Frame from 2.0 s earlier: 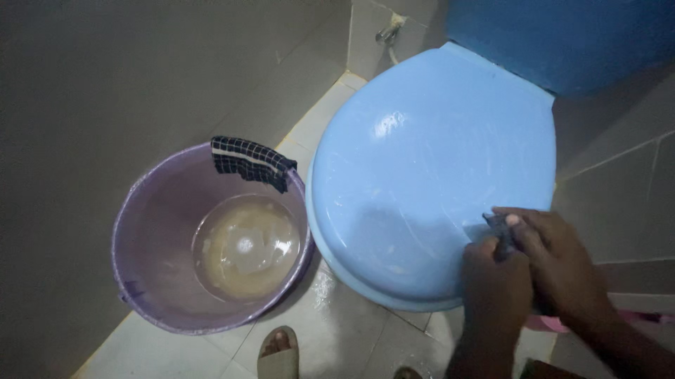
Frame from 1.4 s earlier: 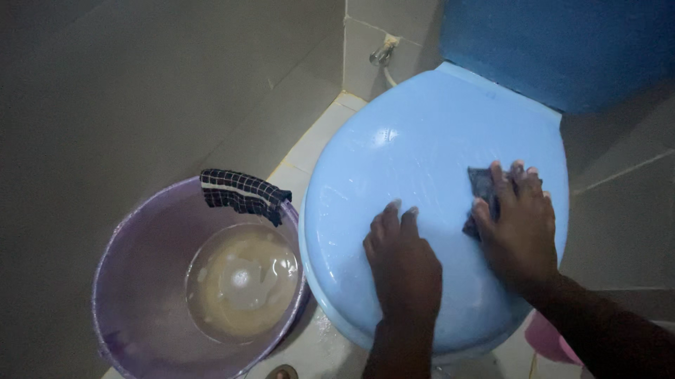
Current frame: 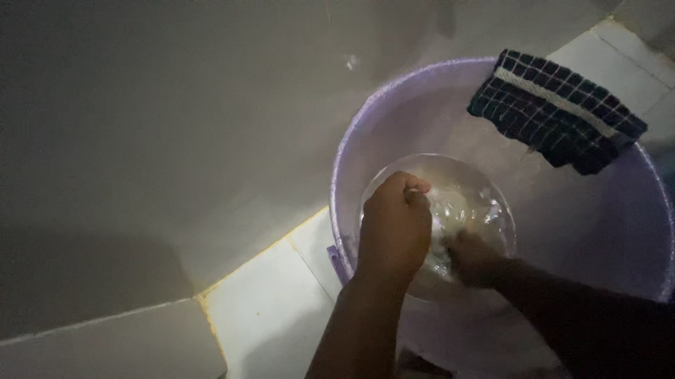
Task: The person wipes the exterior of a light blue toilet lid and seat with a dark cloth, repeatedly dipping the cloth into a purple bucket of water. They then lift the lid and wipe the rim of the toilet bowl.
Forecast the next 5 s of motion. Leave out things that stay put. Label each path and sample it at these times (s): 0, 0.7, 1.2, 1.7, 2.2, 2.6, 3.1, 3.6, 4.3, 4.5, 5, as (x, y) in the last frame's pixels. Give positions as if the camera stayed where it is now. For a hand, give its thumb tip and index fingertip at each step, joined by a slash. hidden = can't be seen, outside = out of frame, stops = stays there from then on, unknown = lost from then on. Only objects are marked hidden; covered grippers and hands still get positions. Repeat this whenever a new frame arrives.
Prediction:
dark wiping cloth: (443, 253) (647, 210) outside outside outside outside outside outside outside outside outside
left hand: (415, 194)/(425, 191) (574, 123)/(574, 138) outside outside outside outside outside outside outside outside outside
right hand: (453, 263)/(444, 250) outside/(666, 168) outside outside outside outside outside outside outside outside outside

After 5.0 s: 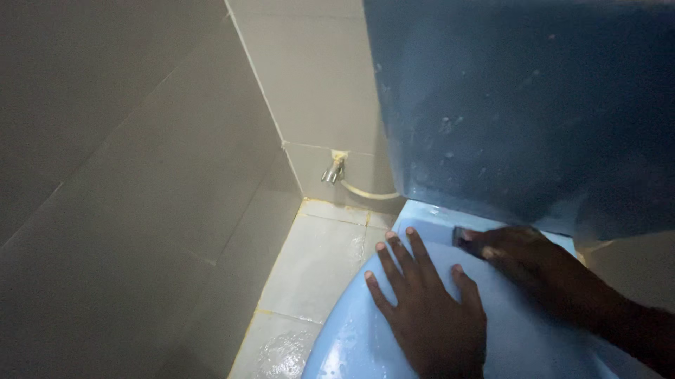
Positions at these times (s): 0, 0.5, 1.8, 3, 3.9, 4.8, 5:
dark wiping cloth: (468, 240) (469, 235) (448, 222) (408, 213) (467, 230) (410, 212) (465, 228)
right hand: (493, 251)/(460, 237) (481, 242)/(476, 234) (459, 238)/(443, 222) (419, 223)/(408, 213) (481, 244)/(459, 225) (421, 221)/(404, 212) (435, 240)/(378, 210)

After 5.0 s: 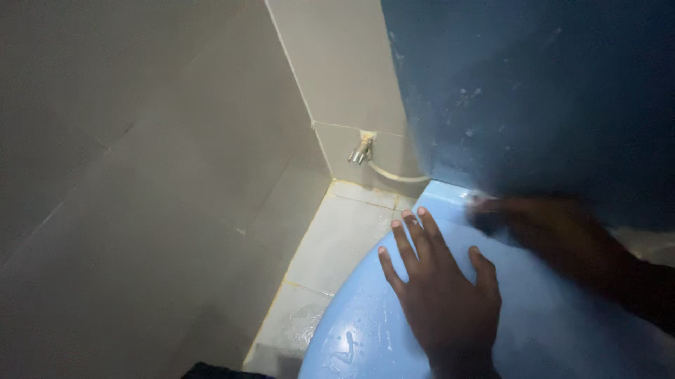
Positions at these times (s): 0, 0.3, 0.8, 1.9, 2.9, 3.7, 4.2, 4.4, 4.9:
dark wiping cloth: (484, 215) (456, 207) (500, 223) (555, 233) (507, 226) (494, 218) (465, 211) (506, 228) (499, 218)
left hand: (468, 252)/(411, 212) (468, 252)/(411, 212) (467, 251)/(414, 214) (535, 293)/(466, 246) (537, 297)/(468, 248) (535, 293)/(467, 245) (538, 296)/(468, 247) (543, 301)/(470, 250) (537, 302)/(464, 251)
right hand: (451, 226)/(392, 192) (473, 251)/(415, 212) (482, 224)/(462, 208) (525, 237)/(493, 212) (521, 232)/(497, 224) (505, 223)/(480, 205) (485, 220)/(465, 208) (503, 227)/(480, 212) (501, 227)/(474, 210)

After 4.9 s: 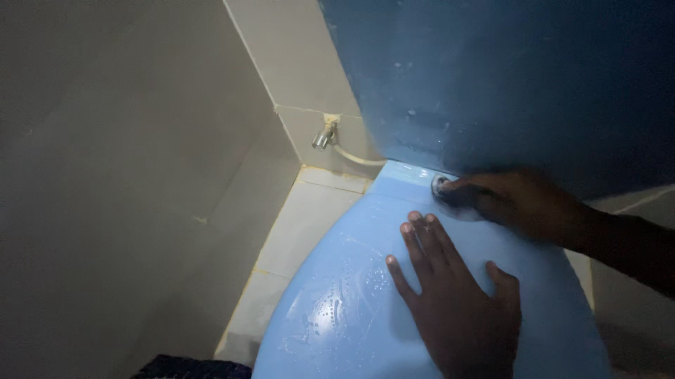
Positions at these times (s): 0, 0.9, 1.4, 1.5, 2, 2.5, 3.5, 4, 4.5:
dark wiping cloth: (456, 194) (405, 186) (399, 184) (422, 190) (407, 180) (393, 178) (382, 181) (380, 187) (406, 181)
left hand: (486, 270)/(419, 224) (486, 264)/(417, 220) (489, 266)/(420, 223) (485, 267)/(421, 222) (472, 257)/(415, 214) (375, 238)/(339, 202) (389, 240)/(341, 207) stops
right hand: (456, 202)/(433, 187) (417, 190)/(399, 183) (409, 189)/(394, 183) (432, 196)/(413, 186) (418, 189)/(402, 181) (400, 185)/(387, 180) (393, 182)/(383, 185) (382, 186)/(376, 184) (403, 184)/(390, 179)

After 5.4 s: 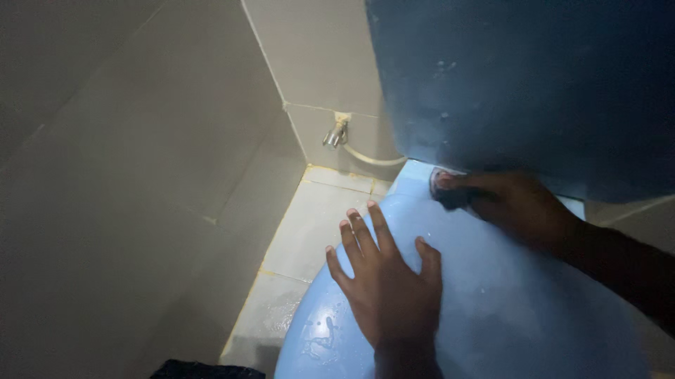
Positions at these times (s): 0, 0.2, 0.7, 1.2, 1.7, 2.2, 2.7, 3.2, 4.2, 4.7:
dark wiping cloth: (452, 192) (418, 184) (445, 191) (477, 199) (491, 202) (444, 188) (444, 181) (388, 175) (428, 184) (466, 192)
right hand: (448, 200)/(433, 188) (424, 189)/(410, 176) (443, 194)/(429, 185) (477, 205)/(455, 190) (486, 203)/(471, 194) (449, 196)/(447, 192) (450, 193)/(450, 189) (404, 178)/(396, 176) (442, 192)/(423, 178) (478, 196)/(457, 184)

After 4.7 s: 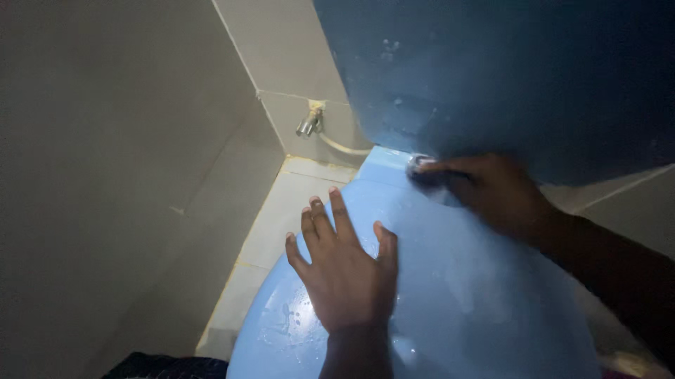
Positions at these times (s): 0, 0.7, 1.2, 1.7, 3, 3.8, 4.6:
dark wiping cloth: (430, 176) (452, 170) (465, 191) (452, 191) (475, 182) (508, 187) (448, 179)
left hand: (375, 226)/(328, 191) (377, 222)/(330, 186) (381, 219)/(337, 186) (459, 224)/(447, 172) (464, 182)/(469, 182) (483, 185)/(485, 187) (451, 183)/(446, 180)
right hand: (441, 180)/(422, 169) (476, 180)/(458, 175) (486, 175)/(492, 155) (513, 213)/(526, 187) (539, 222)/(539, 210) (527, 234)/(532, 217) (525, 240)/(534, 227)

